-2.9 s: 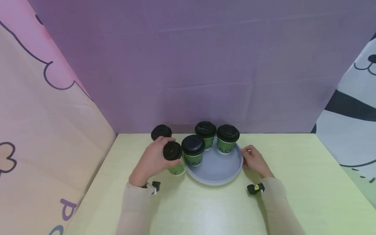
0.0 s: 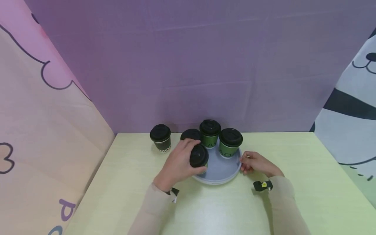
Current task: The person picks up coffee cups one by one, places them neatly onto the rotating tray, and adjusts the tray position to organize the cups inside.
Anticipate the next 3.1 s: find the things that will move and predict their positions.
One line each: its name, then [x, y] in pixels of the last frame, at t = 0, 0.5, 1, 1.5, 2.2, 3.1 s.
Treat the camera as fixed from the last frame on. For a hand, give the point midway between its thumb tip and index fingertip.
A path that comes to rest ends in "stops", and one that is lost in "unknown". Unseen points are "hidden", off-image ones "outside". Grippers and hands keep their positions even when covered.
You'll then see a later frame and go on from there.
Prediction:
right hand: [241, 162] [242, 164] [242, 166] [242, 153] [241, 153] [241, 158]

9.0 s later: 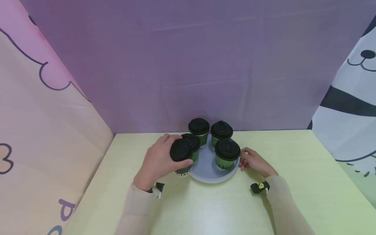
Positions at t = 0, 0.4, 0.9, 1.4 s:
dark cup with black lid: [182, 157] [190, 158] [198, 159] [202, 160]
left hand: [187, 150] [196, 152] [204, 153] [208, 154]

